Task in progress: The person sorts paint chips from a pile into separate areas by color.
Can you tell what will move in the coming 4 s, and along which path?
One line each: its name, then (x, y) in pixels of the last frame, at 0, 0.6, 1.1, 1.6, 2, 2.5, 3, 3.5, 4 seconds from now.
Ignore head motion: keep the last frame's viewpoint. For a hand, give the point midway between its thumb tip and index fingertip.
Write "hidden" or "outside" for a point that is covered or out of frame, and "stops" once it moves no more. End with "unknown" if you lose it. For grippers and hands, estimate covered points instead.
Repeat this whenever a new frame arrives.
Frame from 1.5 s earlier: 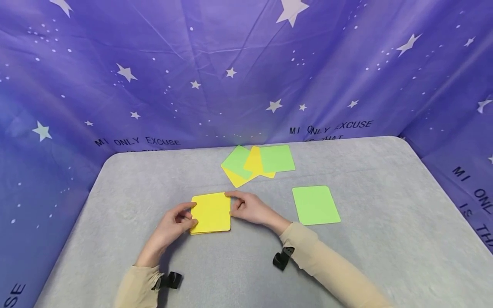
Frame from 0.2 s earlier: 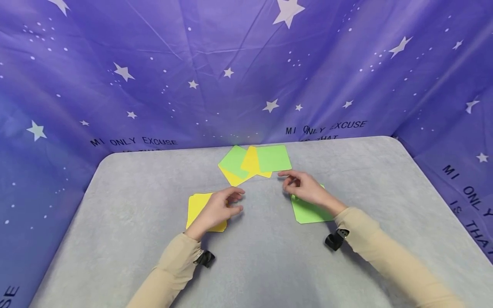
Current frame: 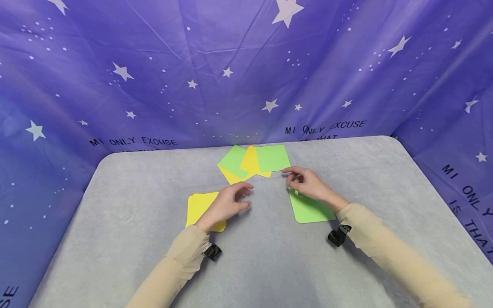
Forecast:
green paint chip: (273, 158) (273, 158) (272, 161) (274, 167) (274, 174) (279, 182) (286, 188) (295, 193) (309, 197)
left hand: (255, 196) (262, 164) (260, 160) (257, 169) (256, 174) (265, 181) (273, 186) (282, 189) (295, 195)
right hand: (289, 178) (296, 157) (295, 156) (296, 165) (296, 171) (298, 178) (303, 186) (312, 190) (324, 192)

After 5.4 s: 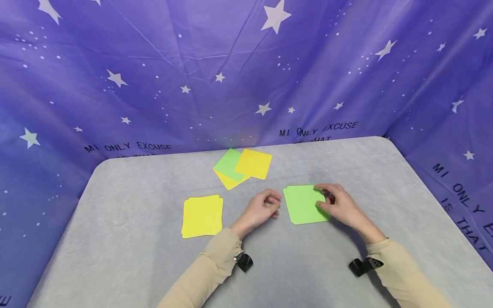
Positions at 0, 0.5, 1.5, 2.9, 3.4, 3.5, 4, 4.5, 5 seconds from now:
yellow paint chip: (253, 164) (253, 164) (254, 163) (256, 178) (252, 183) (251, 185) (244, 192) (237, 197) (221, 205)
left hand: (283, 203) (264, 195) (238, 159) (239, 176) (237, 182) (236, 184) (230, 192) (221, 198) (205, 206)
right hand: (321, 195) (304, 186) (275, 167) (276, 175) (270, 182) (268, 183) (261, 187) (253, 193) (238, 199)

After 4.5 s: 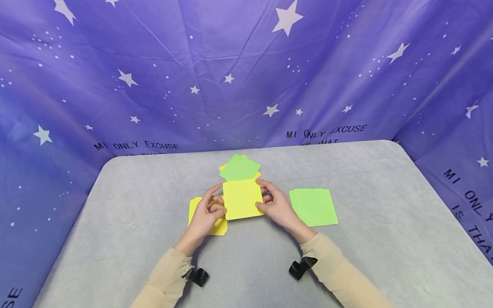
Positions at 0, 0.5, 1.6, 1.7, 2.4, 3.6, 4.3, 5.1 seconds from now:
yellow paint chip: (243, 198) (227, 205) (203, 215) (209, 215) stops
green paint chip: (240, 169) (240, 169) (240, 169) (240, 169) (240, 169) (241, 171) (243, 173) (248, 179)
left hand: (227, 199) (211, 207) (182, 215) (181, 214) (203, 197) (228, 166) (228, 169) (232, 178)
right hand: (260, 194) (244, 200) (227, 214) (229, 214) (244, 200) (263, 175) (267, 175) (269, 178)

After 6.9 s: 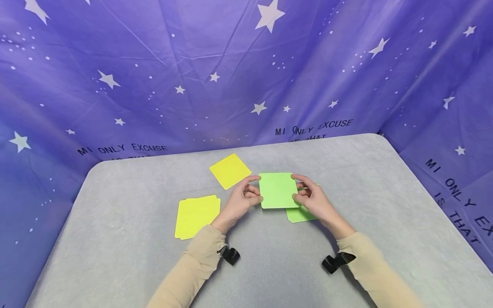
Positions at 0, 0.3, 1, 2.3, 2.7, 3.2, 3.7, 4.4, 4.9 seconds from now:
green paint chip: (278, 191) (287, 192) (299, 200) stops
yellow paint chip: (230, 171) (230, 171) (230, 171) (230, 171) (230, 171) (230, 171) (226, 170) (221, 174) (224, 178)
left hand: (264, 189) (274, 192) (280, 197) (229, 190) (215, 185) (214, 181) (212, 178) (207, 181) (210, 181)
right hand: (297, 187) (305, 189) (317, 197) (289, 186) (275, 180) (250, 165) (248, 162) (244, 172) (249, 175)

